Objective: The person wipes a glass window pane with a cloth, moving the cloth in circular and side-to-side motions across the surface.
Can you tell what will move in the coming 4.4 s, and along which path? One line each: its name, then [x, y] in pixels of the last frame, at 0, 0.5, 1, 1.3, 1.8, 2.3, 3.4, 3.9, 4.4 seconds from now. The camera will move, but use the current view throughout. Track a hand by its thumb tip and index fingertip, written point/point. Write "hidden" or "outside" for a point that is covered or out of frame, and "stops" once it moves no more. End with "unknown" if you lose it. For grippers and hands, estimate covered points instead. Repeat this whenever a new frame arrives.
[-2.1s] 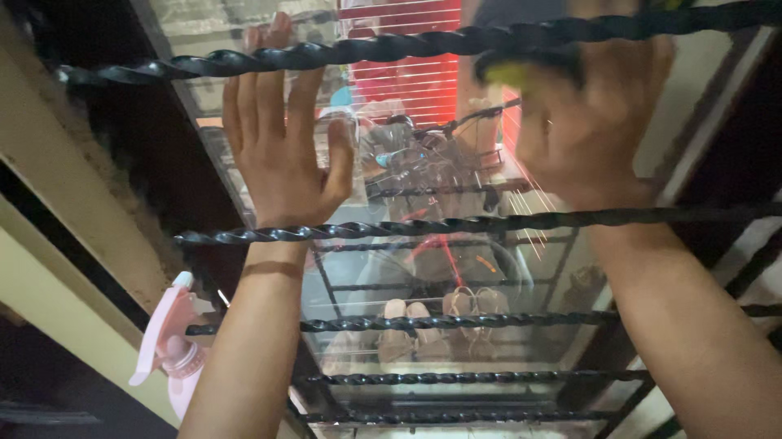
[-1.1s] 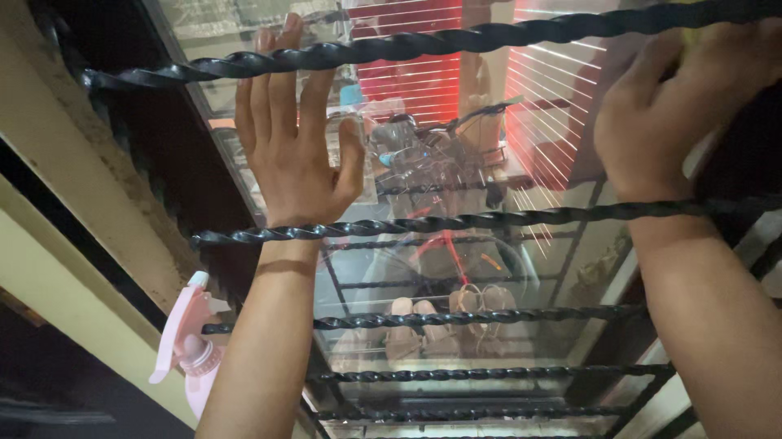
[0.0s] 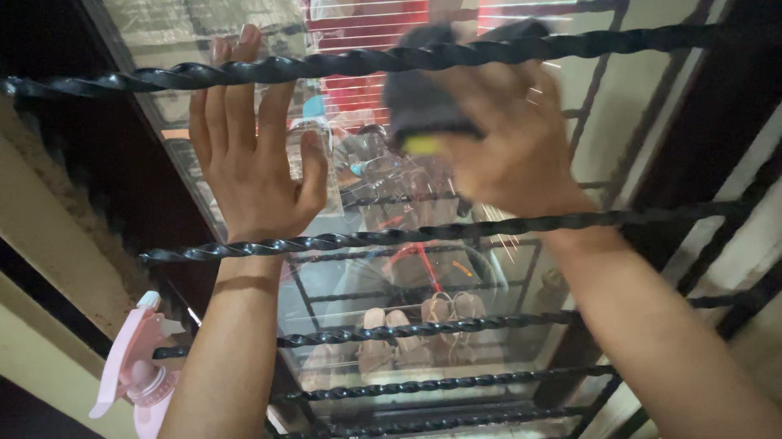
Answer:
dark grey and yellow cloth: [455, 83] [468, 73] [562, 54] [479, 89] [496, 91] [518, 95] [522, 91] [494, 89] hidden
left hand: [304, 133]/[290, 62] [306, 131]/[285, 63] [308, 126]/[285, 59] [316, 137]/[303, 73] [322, 138]/[306, 75] [317, 137]/[298, 77] [313, 137]/[294, 80] [315, 139]/[297, 78] [310, 131]/[274, 63]
right hand: [448, 146]/[443, 130] [447, 130]/[459, 109] [538, 107]/[538, 93] [500, 133]/[485, 121] [518, 122]/[502, 105] [548, 116]/[536, 90] [550, 124]/[535, 98] [518, 124]/[509, 108] [496, 113]/[496, 100]

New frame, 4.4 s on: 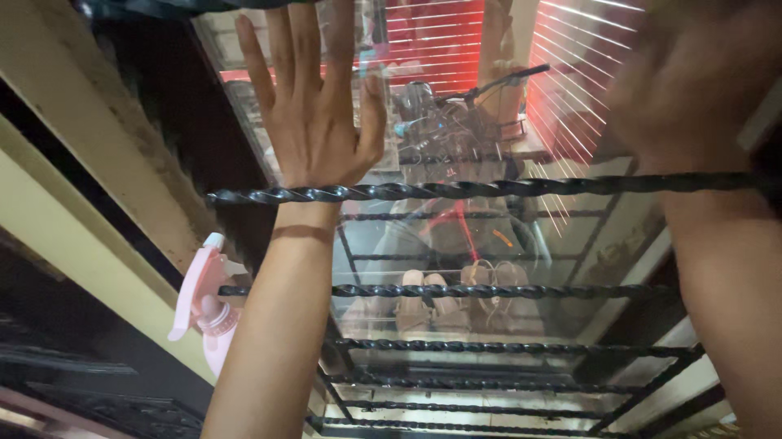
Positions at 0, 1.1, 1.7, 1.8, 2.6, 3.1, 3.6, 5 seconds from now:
dark grey and yellow cloth: hidden outside outside outside outside outside outside [726, 1]
left hand: [371, 72]/outside [363, 60]/outside [340, 56]/outside [341, 54]/outside [351, 57]/outside [349, 61]/outside [352, 64]/outside [357, 69]/outside
right hand: [586, 54]/[590, 36] [677, 46]/[662, 18] [676, 37]/[652, 14] [670, 38]/[650, 18] [651, 19]/outside [643, 36]/[638, 2] [649, 46]/[645, 30] [677, 50]/[668, 26]

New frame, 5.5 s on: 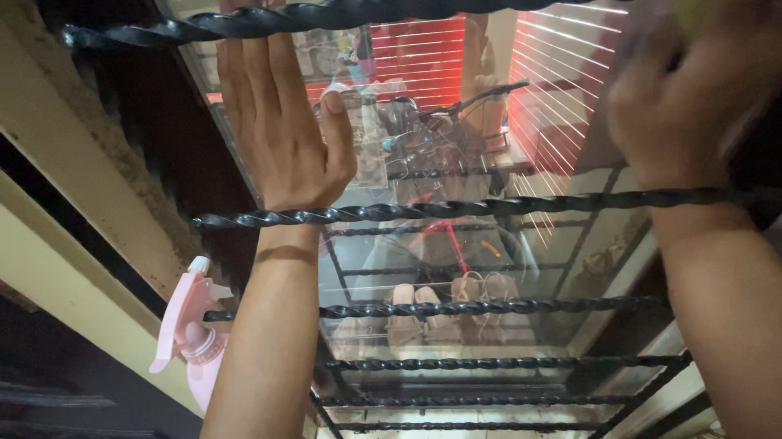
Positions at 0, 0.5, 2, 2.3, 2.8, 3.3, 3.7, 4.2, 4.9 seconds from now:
dark grey and yellow cloth: [690, 12] [578, 26] hidden [511, 57] [507, 56] [607, 34] [691, 16] [550, 34] [561, 43]
right hand: [647, 56]/[651, 24] [601, 67]/[599, 56] [660, 46]/[652, 40] [519, 119]/[516, 100] [501, 122]/[494, 97] [690, 30]/[679, 21] [679, 37]/[666, 12] [574, 83]/[548, 74] [582, 82]/[559, 73]

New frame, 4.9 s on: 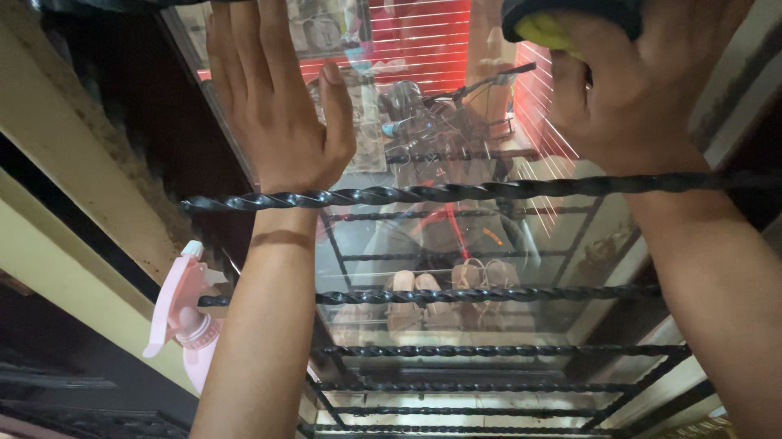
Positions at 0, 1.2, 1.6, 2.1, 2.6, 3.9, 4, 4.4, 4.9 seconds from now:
dark grey and yellow cloth: [568, 17] [598, 5] [610, 6] outside outside outside outside outside outside
left hand: [330, 65]/outside [330, 66]/outside [329, 65]/outside [325, 64]/outside [310, 58]/outside [312, 67]/outside [311, 67]/outside [311, 65]/outside [311, 59]/outside
right hand: [589, 60]/[565, 50] [639, 51]/[622, 34] [643, 53]/[630, 6] [619, 51]/[609, 26] [567, 35]/[560, 4] [521, 48]/[529, 17] [573, 7]/outside [564, 30]/[537, 23] [563, 24]/[541, 23]

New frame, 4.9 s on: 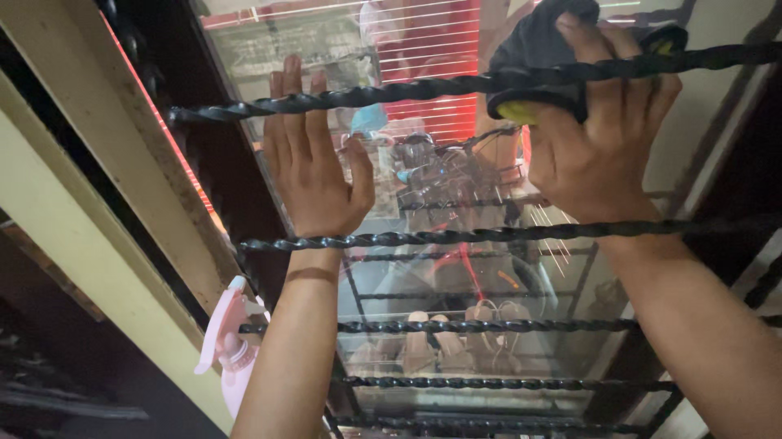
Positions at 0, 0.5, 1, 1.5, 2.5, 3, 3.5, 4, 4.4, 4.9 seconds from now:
dark grey and yellow cloth: [562, 61] [562, 59] [572, 49] [581, 50] outside outside [665, 10] [629, 43] [645, 77] [670, 70]
left hand: [347, 138]/[315, 76] [345, 136]/[315, 70] [349, 137]/[324, 70] [349, 133]/[317, 76] [337, 132]/[304, 59] [337, 129]/[301, 60] [339, 133]/[310, 66] [344, 128]/[318, 82] [347, 131]/[319, 81] [344, 130]/[311, 80]
right hand: [543, 111]/[526, 111] [539, 110]/[516, 96] [527, 109]/[523, 96] [548, 101]/[526, 84] [639, 66]/[648, 32] [613, 66]/[611, 49] [593, 76]/[584, 61] [593, 101]/[579, 76] [619, 117]/[619, 98] [641, 120]/[637, 92]

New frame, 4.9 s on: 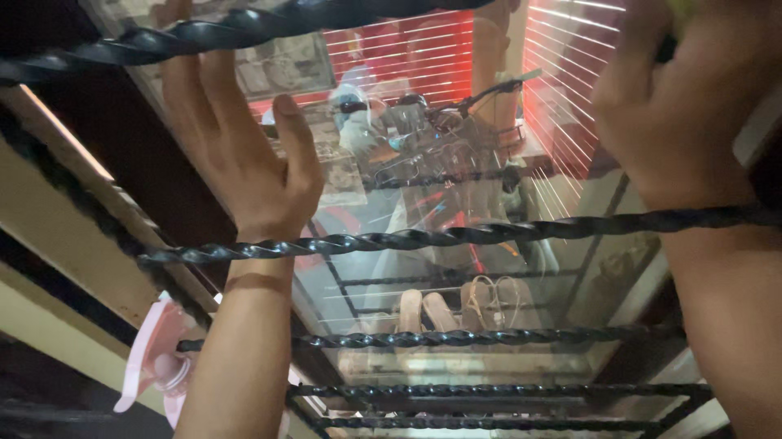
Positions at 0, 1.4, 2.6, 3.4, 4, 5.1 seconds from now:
dark grey and yellow cloth: [678, 15] outside outside [570, 25] [650, 32] outside
left hand: [285, 101]/[232, 36] [290, 110]/[259, 42] [284, 112]/[255, 48] [288, 116]/[249, 52] [287, 120]/[242, 55] [288, 108]/[253, 40]
right hand: [639, 79]/[636, 44] [602, 73]/[593, 57] [637, 53]/outside [567, 87]/[560, 72] [611, 87]/[601, 64] [513, 73]/[489, 50]

